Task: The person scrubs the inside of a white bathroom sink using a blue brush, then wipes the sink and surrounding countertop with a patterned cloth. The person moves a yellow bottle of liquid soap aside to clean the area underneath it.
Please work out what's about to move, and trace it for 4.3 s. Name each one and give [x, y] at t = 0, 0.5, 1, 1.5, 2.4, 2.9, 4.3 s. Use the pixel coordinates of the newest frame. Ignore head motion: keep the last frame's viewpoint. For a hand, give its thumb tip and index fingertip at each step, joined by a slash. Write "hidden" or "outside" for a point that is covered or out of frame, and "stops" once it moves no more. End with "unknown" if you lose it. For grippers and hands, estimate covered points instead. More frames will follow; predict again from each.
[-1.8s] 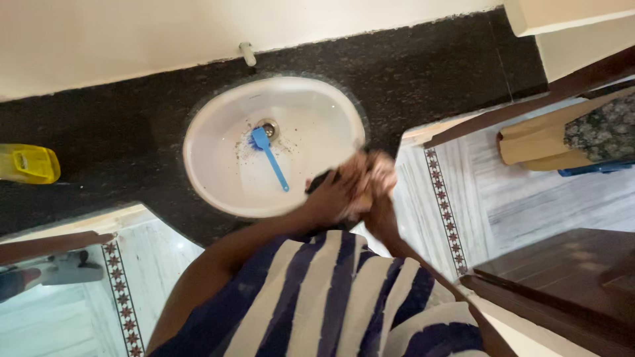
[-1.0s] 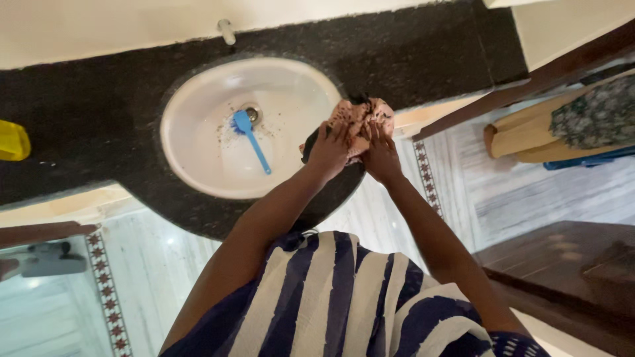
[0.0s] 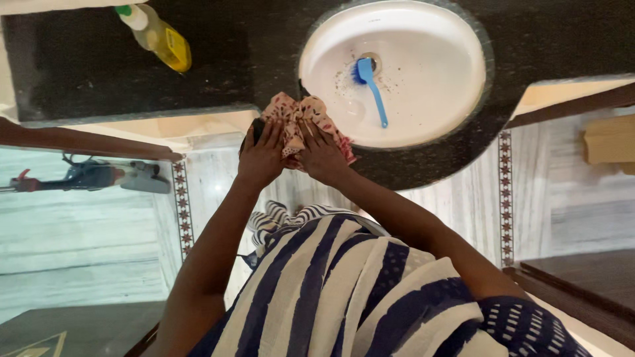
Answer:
pink patterned cloth: [300, 125] [393, 171] [417, 161] [319, 138] [296, 161] [217, 128] [175, 36]
left hand: [292, 158]/[284, 129] [377, 203]/[385, 179] [394, 202]/[399, 171] [308, 172]/[297, 139] [300, 198]/[284, 168] [228, 151]/[205, 132] [121, 76]/[98, 65]
right hand: [301, 159]/[307, 150] [387, 203]/[390, 179] [401, 201]/[410, 172] [309, 173]/[317, 156] [322, 198]/[315, 187] [245, 155]/[235, 144] [168, 47]/[156, 17]

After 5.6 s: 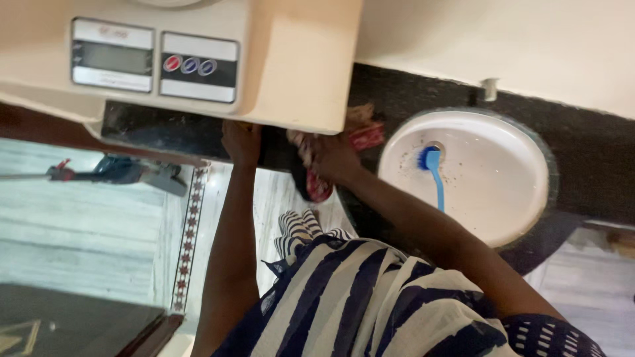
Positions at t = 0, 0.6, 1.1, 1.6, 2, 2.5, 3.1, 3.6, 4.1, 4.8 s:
pink patterned cloth: [332, 147] [405, 99] [384, 108] [508, 119] [617, 194] [518, 255] [625, 181] [629, 141] outside [558, 202]
left hand: [261, 120]/[244, 115] [285, 126]/[276, 114] [306, 123]/[301, 109] [313, 119]/[279, 108] [323, 126]/[273, 108] [409, 220]/[404, 194] [409, 221]/[397, 197] [410, 223]/[399, 199] [408, 221]/[395, 197] [463, 227]/[461, 194]
right hand: [314, 161]/[313, 136] [385, 102]/[401, 72] [375, 123]/[377, 93] [501, 134]/[497, 115] [603, 200]/[626, 188] [503, 269]/[531, 254] [600, 171]/[623, 155] [557, 138]/[571, 123] outside [522, 226]/[525, 221]

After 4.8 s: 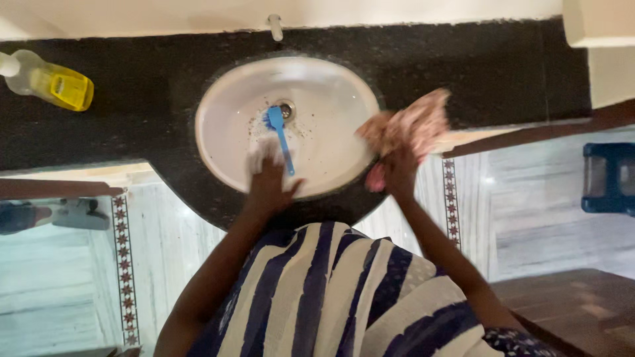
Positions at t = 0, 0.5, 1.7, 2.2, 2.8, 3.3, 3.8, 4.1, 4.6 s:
pink patterned cloth: [407, 132] [370, 172] [226, 166] [286, 205] [355, 200] [231, 200] [196, 119] [201, 129] [198, 163]
left hand: [303, 180]/[290, 148] [373, 208]/[372, 168] [203, 193]/[206, 171] [291, 244]/[285, 205] [352, 231]/[352, 202] [234, 226]/[214, 199] [196, 128]/[181, 103] [207, 145]/[191, 118] [200, 189]/[182, 166]
right hand: [386, 165]/[387, 160] [360, 208]/[367, 179] [222, 201]/[213, 176] [290, 240]/[284, 216] [349, 236]/[355, 205] [245, 229]/[233, 206] [217, 130]/[196, 109] [227, 153]/[217, 135] [216, 187]/[204, 180]

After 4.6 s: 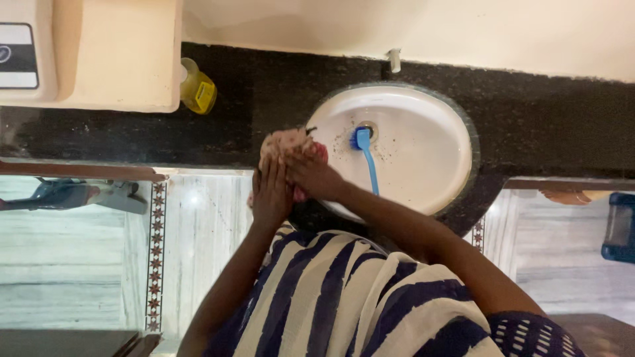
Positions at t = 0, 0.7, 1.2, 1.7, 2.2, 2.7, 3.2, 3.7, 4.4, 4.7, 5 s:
pink patterned cloth: [290, 159] [371, 82] [449, 97] [471, 123] [421, 71] [464, 108] [454, 195] [472, 130] [443, 179] [453, 153] [406, 206]
left hand: [290, 183]/[280, 159] [365, 96]/[374, 67] [446, 106]/[458, 87] [460, 139]/[481, 117] [415, 95]/[413, 61] [462, 136]/[471, 103] [449, 215]/[473, 190] [456, 148]/[464, 123] [425, 187]/[439, 171] [416, 182]/[426, 162] [368, 217]/[381, 207]
right hand: [299, 183]/[289, 175] [388, 91]/[378, 72] [470, 112]/[466, 91] [457, 149]/[483, 127] [417, 91]/[424, 56] [466, 128]/[474, 102] [438, 216]/[456, 195] [476, 141]/[488, 118] [442, 198]/[455, 173] [460, 163]/[466, 140] [414, 221]/[416, 196]

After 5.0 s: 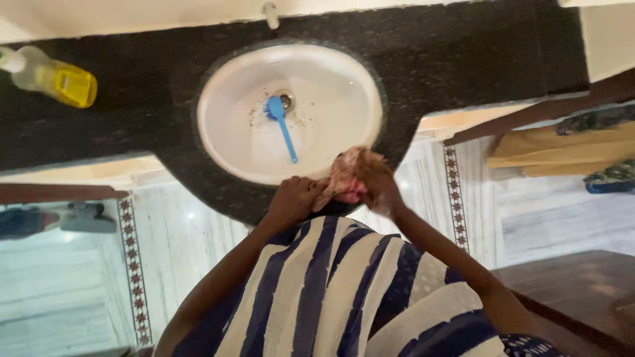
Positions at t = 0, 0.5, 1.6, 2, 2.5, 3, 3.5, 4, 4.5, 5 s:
pink patterned cloth: [347, 177] [279, 188] [227, 152] [271, 178] [374, 136] [308, 166] [232, 173] [197, 138] [194, 90] [247, 180]
left hand: [312, 195]/[323, 182] [256, 189]/[255, 171] [209, 153]/[214, 137] [267, 201]/[259, 171] [365, 156]/[365, 144] [284, 179]/[285, 164] [217, 193]/[212, 173] [209, 168]/[192, 143] [194, 119]/[195, 95] [241, 205]/[243, 194]
right hand: [360, 190]/[355, 165] [302, 202]/[292, 183] [252, 177]/[245, 154] [294, 193]/[283, 175] [389, 152]/[377, 131] [325, 184]/[319, 162] [253, 195]/[244, 178] [222, 150]/[207, 140] [226, 113]/[207, 96] [264, 200]/[248, 187]

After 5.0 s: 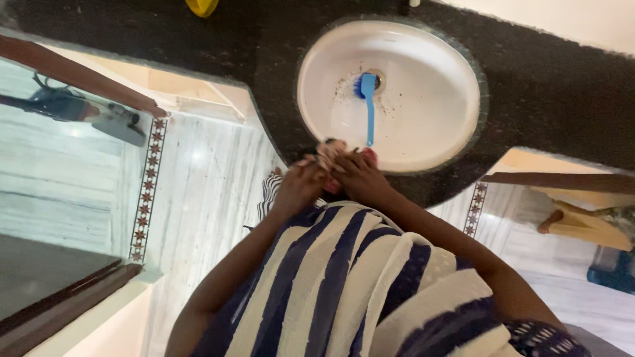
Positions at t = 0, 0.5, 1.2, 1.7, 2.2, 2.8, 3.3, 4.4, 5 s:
pink patterned cloth: [333, 163] [394, 195] [283, 87] [279, 87] [362, 174] [425, 148] [404, 172] [476, 134] [505, 93]
left hand: [319, 184]/[325, 175] [371, 208]/[379, 202] [269, 97]/[275, 89] [260, 100]/[265, 86] [350, 191]/[357, 183] [401, 161]/[414, 160] [383, 184]/[405, 179] [446, 150]/[469, 139] [483, 106]/[499, 96]
right hand: [341, 187]/[331, 170] [400, 222]/[394, 208] [295, 104]/[299, 93] [290, 115]/[285, 106] [365, 206]/[366, 189] [424, 176]/[434, 159] [404, 200]/[422, 189] [471, 156]/[488, 137] [501, 117]/[520, 92]

